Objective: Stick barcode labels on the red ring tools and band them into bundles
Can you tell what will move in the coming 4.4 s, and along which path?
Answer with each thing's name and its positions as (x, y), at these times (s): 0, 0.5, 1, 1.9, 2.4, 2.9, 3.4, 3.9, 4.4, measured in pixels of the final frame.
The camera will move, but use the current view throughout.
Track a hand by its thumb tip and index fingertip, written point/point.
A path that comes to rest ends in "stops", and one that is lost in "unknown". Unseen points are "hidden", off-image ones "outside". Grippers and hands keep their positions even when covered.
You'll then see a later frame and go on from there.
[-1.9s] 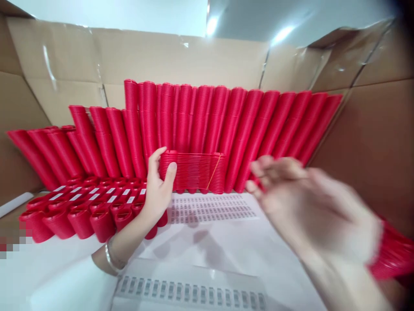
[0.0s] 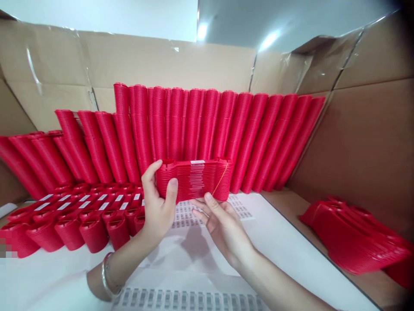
banded bundle of labelled red ring tools: (194, 180) (201, 182) (203, 186) (214, 190) (200, 184) (201, 191) (201, 193) (221, 190) (221, 203)
wide barcode label sheet: (210, 213) (210, 213) (210, 213) (210, 213) (210, 213) (210, 213) (210, 213) (210, 213) (224, 221)
left hand: (174, 178)/(160, 161) (178, 177)/(167, 162) (179, 181)/(166, 166) (192, 201)/(183, 193) (176, 181)/(162, 164) unknown
right hand: (207, 193)/(203, 191) (210, 196)/(213, 193) (213, 194)/(214, 178) (212, 195)/(219, 222) (209, 201)/(205, 216) (226, 185)/(226, 168) (226, 187)/(230, 170) (244, 188)/(248, 173) (232, 202)/(235, 186)

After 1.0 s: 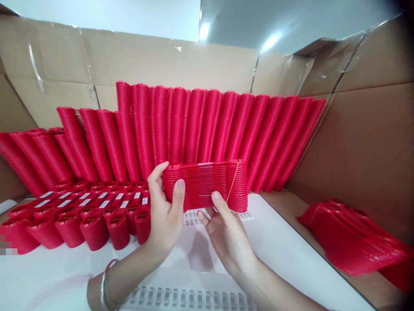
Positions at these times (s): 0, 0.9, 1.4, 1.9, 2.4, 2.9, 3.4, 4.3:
banded bundle of labelled red ring tools: (204, 186) (215, 189) (202, 183) (202, 191) (202, 192) (222, 190) (221, 203) (160, 217)
wide barcode label sheet: (207, 215) (207, 215) (207, 215) (207, 215) (207, 215) (207, 215) (223, 222) (242, 230)
left hand: (181, 179)/(168, 165) (194, 200)/(186, 192) (177, 180)/(164, 163) unknown
right hand: (215, 193)/(215, 178) (213, 195)/(219, 221) (210, 200)/(206, 215) (227, 185)/(227, 168) (227, 187)/(231, 170) (245, 188)/(249, 173) (232, 202)/(236, 186) (149, 235)/(153, 199)

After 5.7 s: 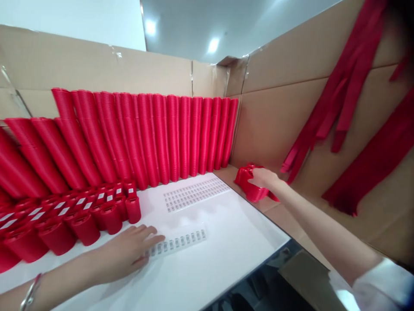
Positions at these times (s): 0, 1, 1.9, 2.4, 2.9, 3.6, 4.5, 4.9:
stack of red ring tools: (250, 188) (231, 206) (191, 207) (181, 209) (179, 209) hidden (178, 208) (177, 206)
stack of red ring tools: (251, 180) (237, 197) (195, 201) (185, 203) (182, 203) hidden (181, 202) (179, 200)
thin rubber band: hidden hidden (181, 204) (173, 207) (170, 207) (158, 189) hidden hidden
left hand: (145, 252)/(166, 240) (163, 249)/(175, 231) (180, 216)/(183, 210) (172, 218)/(177, 210) (168, 195)/(166, 199) (157, 181)/(155, 186) (162, 204)/(160, 205) (172, 210)/(171, 202)
right hand: (245, 179)/(250, 178) (240, 207)/(237, 204) (200, 210)/(197, 206) (196, 210)/(196, 205) (180, 206)/(184, 205) unknown

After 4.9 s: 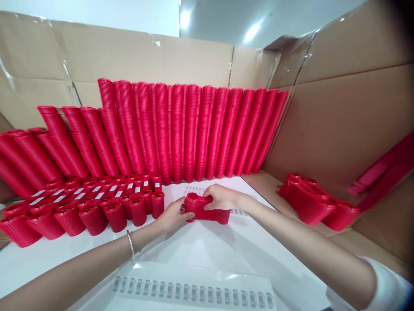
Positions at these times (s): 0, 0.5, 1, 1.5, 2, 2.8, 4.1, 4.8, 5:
stack of red ring tools: (206, 213) (199, 209) (175, 221) (171, 257) (264, 254) (188, 230) (193, 227) (199, 224) (200, 221)
stack of red ring tools: (204, 203) (194, 190) (197, 214) stops
long barcode label strip: (193, 290) (193, 290) (193, 290) (193, 290) (184, 282) (119, 258) (138, 248) (146, 241) (155, 238)
left hand: (198, 214)/(196, 204) (187, 204)/(183, 188) (167, 198)/(166, 195) (148, 234)/(149, 223) (217, 291)/(221, 274) (173, 243)/(169, 247) (153, 249)/(151, 242) (144, 246)/(139, 240) (146, 240)/(138, 241)
right hand: (209, 208)/(212, 207) (200, 199)/(202, 201) (186, 237)/(183, 237) (196, 284)/(179, 272) (274, 289)/(256, 275) (199, 262)/(177, 247) (204, 259)/(184, 241) (210, 253)/(192, 243) (211, 251)/(194, 244)

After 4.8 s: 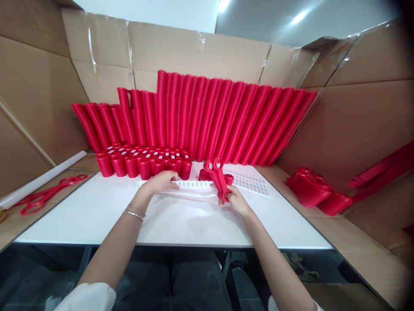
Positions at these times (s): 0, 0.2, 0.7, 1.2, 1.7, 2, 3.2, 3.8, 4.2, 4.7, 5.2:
stack of red ring tools: (219, 181) (220, 179) (225, 178) (224, 180) (221, 181) (220, 182) (211, 188) (214, 186) (207, 194) (218, 179) (197, 193)
long barcode label strip: (181, 186) (187, 186) (190, 186) (187, 188) (181, 188) (177, 187) (174, 197) (177, 193) (176, 196) (166, 232) (182, 246)
left hand: (180, 187)/(176, 184) (181, 184)/(176, 185) (176, 185)/(170, 186) (165, 188)/(157, 185) (154, 188)/(147, 187) (147, 190)/(145, 190) (187, 207)/(195, 187) (184, 198)/(192, 190) (187, 207)/(193, 195) (214, 194)/(211, 193) (195, 191)/(191, 189)
right hand: (225, 198)/(213, 191) (225, 197)/(214, 192) (229, 195)/(223, 195) (228, 196)/(217, 189) (227, 198)/(215, 189) (226, 199)/(214, 190) (222, 207)/(206, 199) (223, 206)/(207, 197) (222, 211)/(206, 209) (222, 201)/(208, 189) (215, 206)/(202, 206)

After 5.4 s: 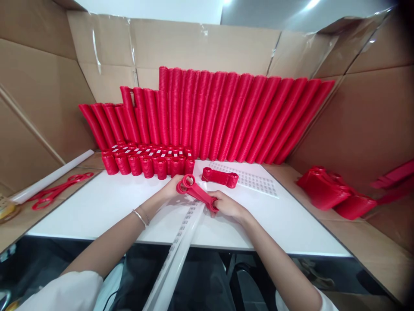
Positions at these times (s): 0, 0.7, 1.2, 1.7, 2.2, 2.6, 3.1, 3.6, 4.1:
stack of red ring tools: (198, 193) (203, 188) (207, 190) (207, 190) (207, 190) (209, 189) (205, 183) (207, 183) (205, 188)
long barcode label strip: (177, 251) (170, 221) (170, 219) (170, 218) (171, 219) (172, 233) (174, 231) (171, 230) (189, 242)
small white barcode label: hidden (192, 172) (204, 187) (205, 188) (205, 188) (207, 186) (206, 186) (206, 197) (205, 206)
left hand: (194, 193)/(192, 188) (190, 172)/(189, 176) (203, 187)/(199, 190) (203, 186)/(200, 190) (202, 186)/(199, 189) (206, 180)/(200, 176) (189, 174)/(194, 171) (192, 184)/(189, 187) (206, 179)/(203, 179)
right hand: (217, 208)/(204, 207) (218, 201)/(208, 200) (217, 201)/(206, 200) (217, 200)/(206, 200) (217, 201)/(204, 198) (218, 201)/(205, 197) (219, 200)/(204, 191) (223, 197)/(206, 183) (221, 201)/(201, 190)

